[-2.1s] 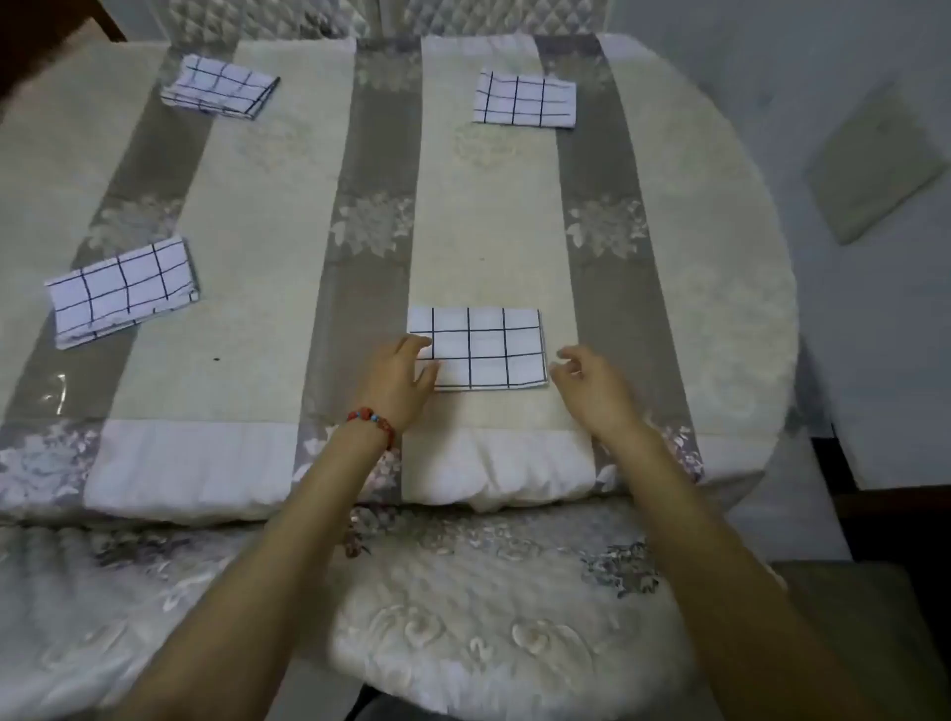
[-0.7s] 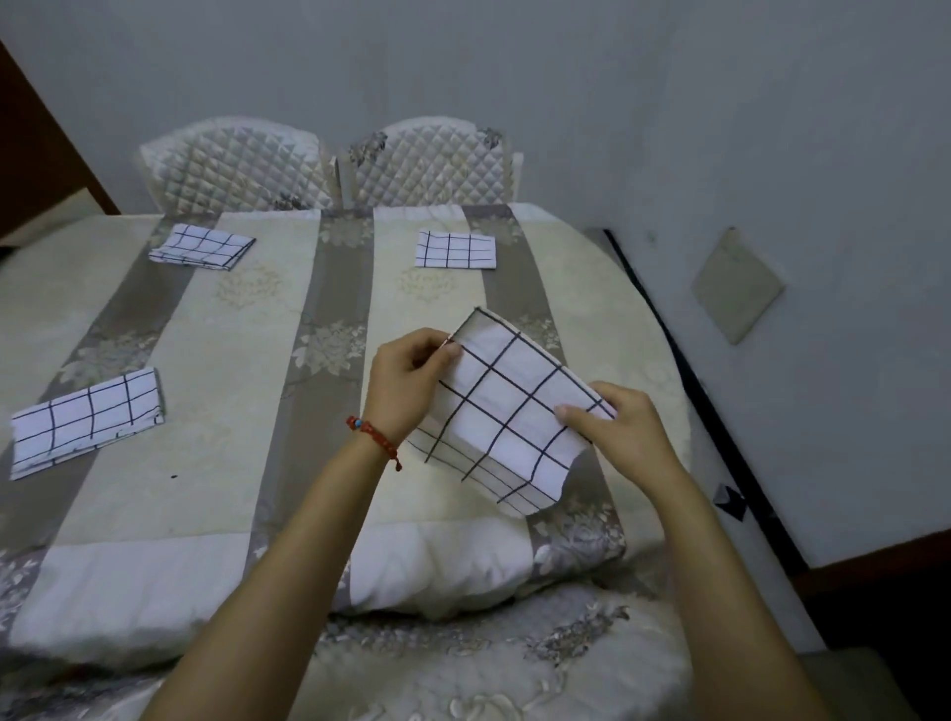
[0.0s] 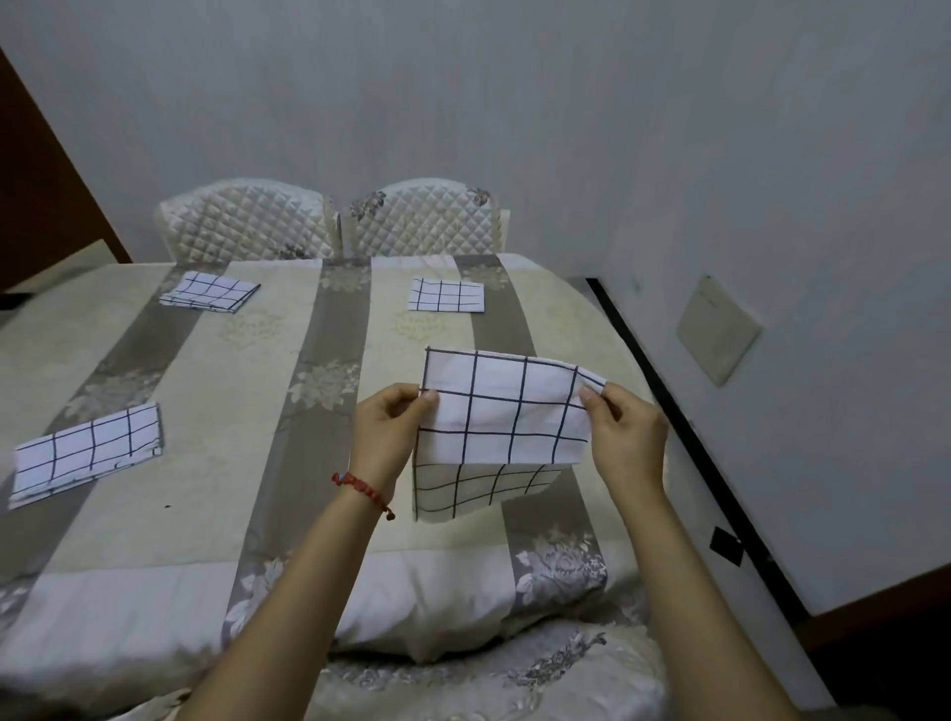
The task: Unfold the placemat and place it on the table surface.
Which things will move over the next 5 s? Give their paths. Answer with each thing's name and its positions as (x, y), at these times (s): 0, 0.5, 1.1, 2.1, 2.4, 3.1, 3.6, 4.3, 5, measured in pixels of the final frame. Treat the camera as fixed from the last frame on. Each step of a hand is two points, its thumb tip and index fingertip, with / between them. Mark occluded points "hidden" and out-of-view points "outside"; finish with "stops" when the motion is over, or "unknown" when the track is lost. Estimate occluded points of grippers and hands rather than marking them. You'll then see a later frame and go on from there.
white black-grid placemat: (499, 431) (540, 439) (550, 467) (520, 484) (507, 516) (475, 381) (449, 337) (445, 437) (443, 446)
left hand: (432, 391)/(435, 403) (529, 392)/(532, 375) (527, 402)/(526, 405) (534, 388)/(528, 420) (523, 400)/(528, 413) (347, 301)/(347, 307) (301, 348)/(299, 344) (330, 481)/(325, 482) (319, 475)/(302, 479)
right hand: (584, 388)/(589, 419) (555, 389)/(547, 372) (555, 380)/(552, 378) (544, 414)/(575, 434) (519, 423)/(542, 429) (572, 291)/(576, 301) (595, 351)/(601, 346) (597, 480)/(582, 471) (570, 465)/(583, 474)

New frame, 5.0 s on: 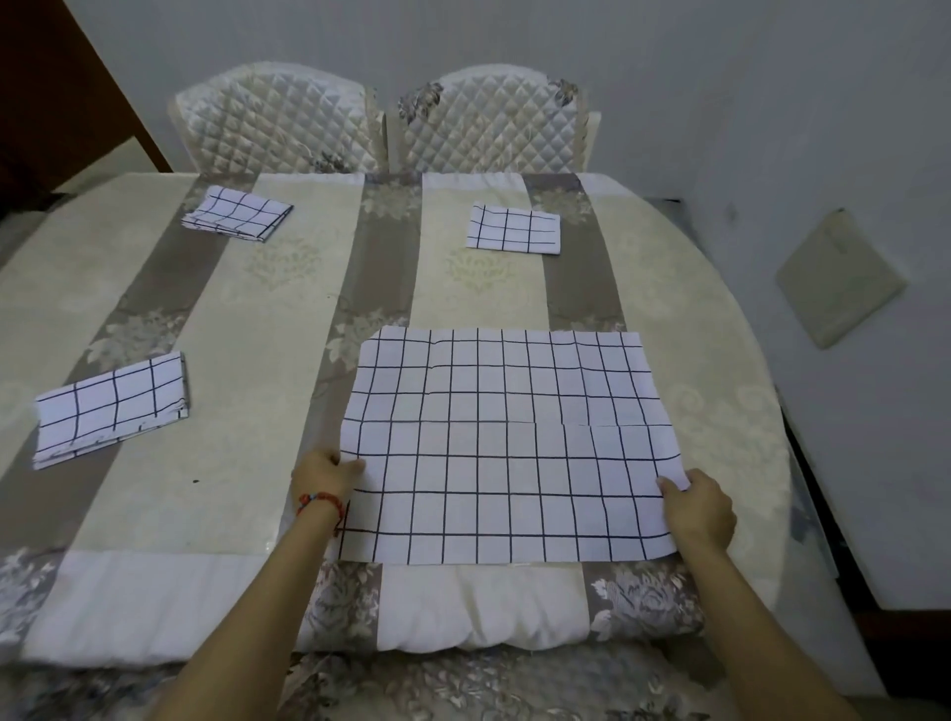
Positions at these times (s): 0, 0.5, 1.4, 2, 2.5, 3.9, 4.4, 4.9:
left hand: (360, 461)/(341, 471) (363, 469)/(344, 484) (348, 427)/(347, 436) (366, 430)/(345, 416) (489, 452)/(480, 411) (489, 390)/(487, 358) (425, 483)/(402, 441) (274, 459)/(266, 434)
right hand: (665, 476)/(678, 486) (526, 442)/(535, 407) (488, 445)/(498, 406) (487, 445)/(498, 405) (560, 426)/(574, 393) (518, 444)/(532, 407) (519, 445)/(532, 408) (375, 456)/(377, 429)

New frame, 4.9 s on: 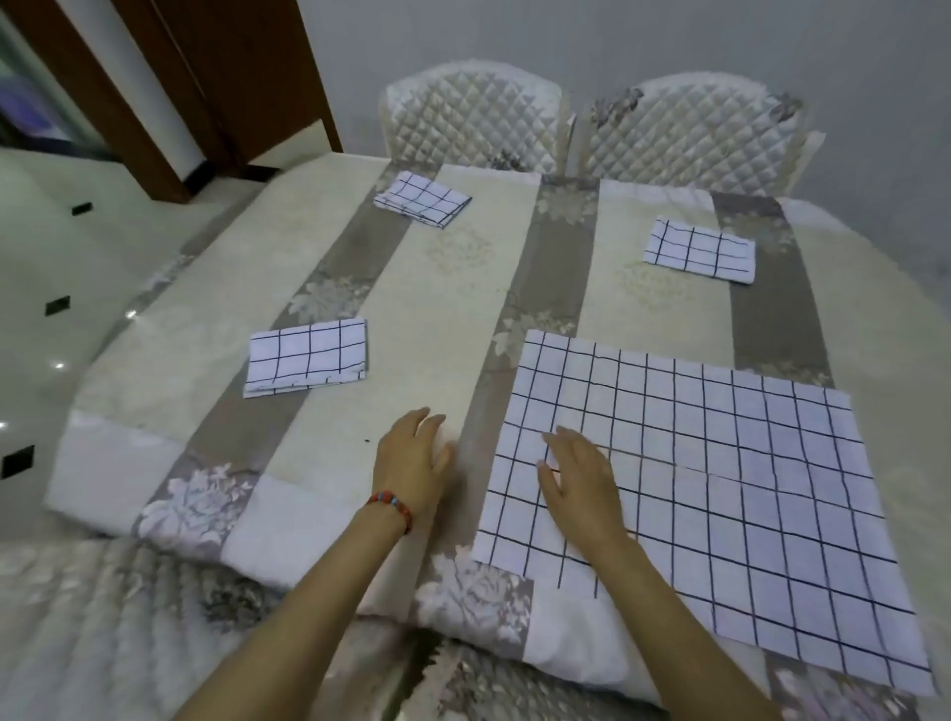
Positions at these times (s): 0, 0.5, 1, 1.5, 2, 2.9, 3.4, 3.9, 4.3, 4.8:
white black-grid placemat: (306, 357) (321, 356) (322, 373) (317, 389) (324, 431) (254, 445) (237, 399) (255, 448) (251, 456) (245, 455)
left hand: (446, 439)/(438, 413) (296, 339)/(303, 322) (302, 338)/(302, 344) (277, 359)/(277, 356) (290, 389)/(289, 400) (239, 335)/(221, 363) (171, 316)/(176, 321) (223, 332)/(224, 331) (215, 307)/(166, 348) (191, 291)/(204, 295)
right hand: (542, 460)/(544, 432) (374, 404)/(389, 383) (364, 398)/(379, 383) (331, 371)/(325, 376) (303, 375)/(309, 414) (261, 397)/(283, 364) (336, 365)/(299, 369) (260, 289)/(269, 331) (238, 294)/(275, 328) (226, 295)/(240, 340)

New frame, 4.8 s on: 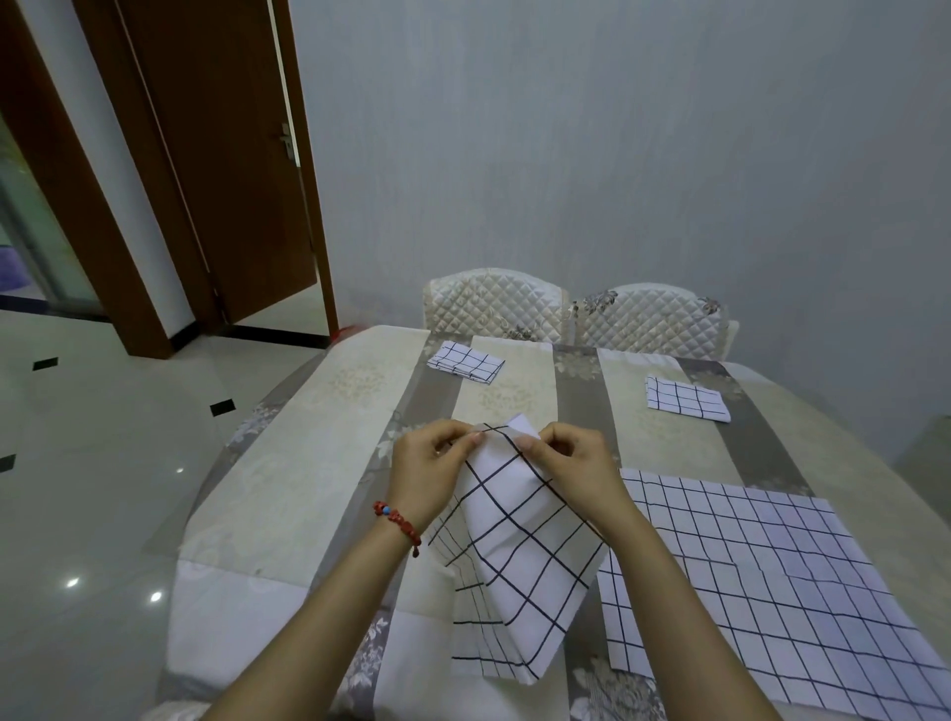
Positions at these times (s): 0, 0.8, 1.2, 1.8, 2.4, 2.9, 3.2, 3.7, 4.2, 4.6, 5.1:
white black-grid placemat: (513, 550) (423, 472) (445, 466) (398, 520) (402, 553) (410, 541) stops
left hand: (476, 432)/(481, 434) (282, 384)/(294, 396) (229, 347)/(242, 351) (278, 405)/(279, 417) (313, 445)/(315, 453) (327, 438)/(323, 437) (333, 439)/(327, 435) (326, 450)/(322, 446) (326, 447)/(318, 441) (405, 496)/(411, 473) (407, 497)/(408, 465)
right hand: (514, 433)/(537, 460) (619, 447)/(601, 439) (630, 415)/(631, 423) (533, 421)/(541, 438) (524, 470)/(537, 474) (534, 478)/(542, 487) (537, 476)/(547, 483) (547, 494)/(547, 506) (551, 495)/(567, 504) (420, 495)/(432, 474) (448, 471)/(459, 450)

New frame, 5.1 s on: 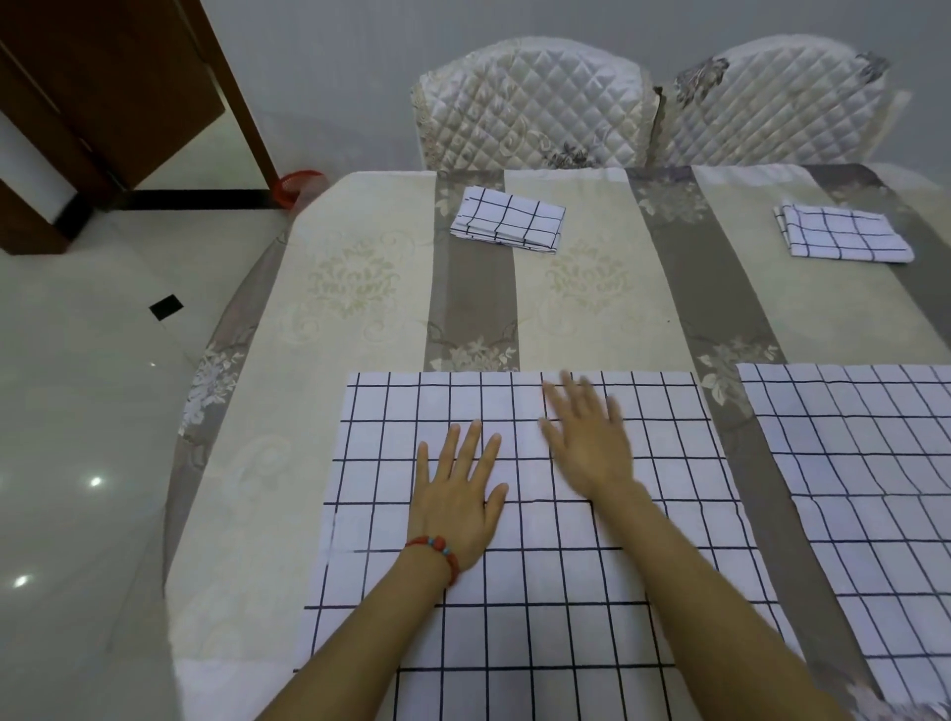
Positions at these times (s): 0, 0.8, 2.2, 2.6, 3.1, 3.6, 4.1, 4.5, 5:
left hand: (502, 476)/(491, 427) (502, 476)/(483, 425) (443, 560)/(407, 490) (258, 659)/(234, 611) outside outside outside outside outside
right hand: (547, 417)/(551, 378) (613, 528)/(636, 480) (614, 525)/(633, 478) (497, 571)/(506, 518) outside outside (58, 536)/(32, 552) (50, 388)/(46, 393) (125, 324)/(106, 323)

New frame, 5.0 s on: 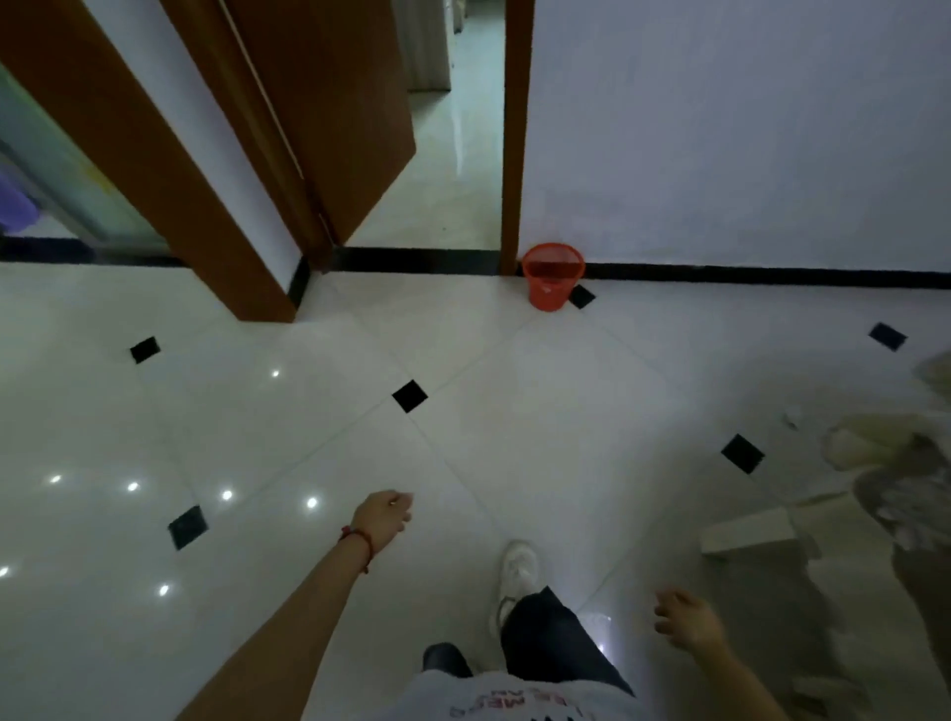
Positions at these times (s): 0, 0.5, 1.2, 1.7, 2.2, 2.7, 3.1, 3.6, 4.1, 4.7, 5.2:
left hand: (410, 496)/(412, 508) (514, 366)/(514, 376) (772, 285)/(761, 295) outside outside outside outside outside outside outside outside
right hand: (659, 599)/(654, 609) (712, 432)/(705, 434) (807, 438)/(799, 434) outside outside outside outside outside outside outside outside

